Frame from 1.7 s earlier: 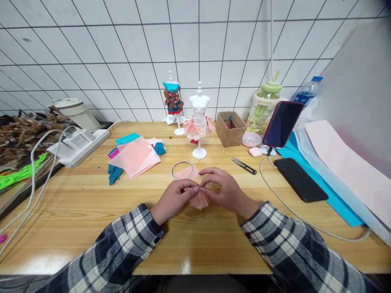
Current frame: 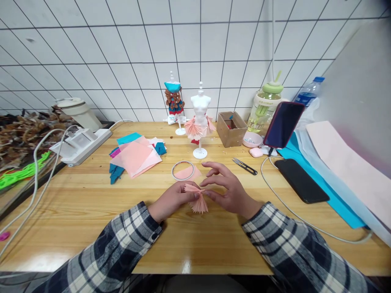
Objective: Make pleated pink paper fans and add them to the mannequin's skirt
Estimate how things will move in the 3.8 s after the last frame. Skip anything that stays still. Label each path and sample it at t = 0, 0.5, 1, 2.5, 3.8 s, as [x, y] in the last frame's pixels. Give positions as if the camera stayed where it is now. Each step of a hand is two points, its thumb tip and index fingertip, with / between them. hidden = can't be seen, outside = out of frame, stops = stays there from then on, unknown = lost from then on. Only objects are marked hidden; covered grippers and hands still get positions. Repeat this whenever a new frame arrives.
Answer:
pleated pink paper fan: [198, 199] [198, 198] [200, 191] [199, 186] [197, 129]
left hand: [202, 194]/[199, 199] [203, 194]/[199, 197] [204, 190]/[200, 187] [201, 183]/[199, 188] [199, 149]/[201, 156]
right hand: [204, 192]/[201, 189] [203, 193]/[203, 192] [202, 187]/[205, 181] [201, 185]/[202, 184] [205, 125]/[205, 125]

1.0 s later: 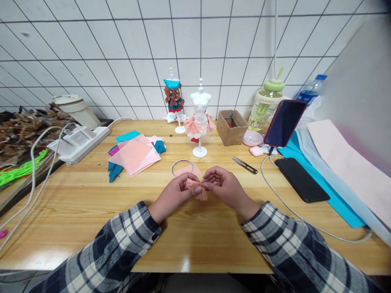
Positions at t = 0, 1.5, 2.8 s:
pleated pink paper fan: [199, 190] [198, 185] [196, 127]
left hand: [203, 189]/[199, 186] [201, 182]/[199, 186] [199, 148]/[201, 154]
right hand: [202, 186]/[204, 180] [200, 184]/[201, 182] [205, 123]/[206, 123]

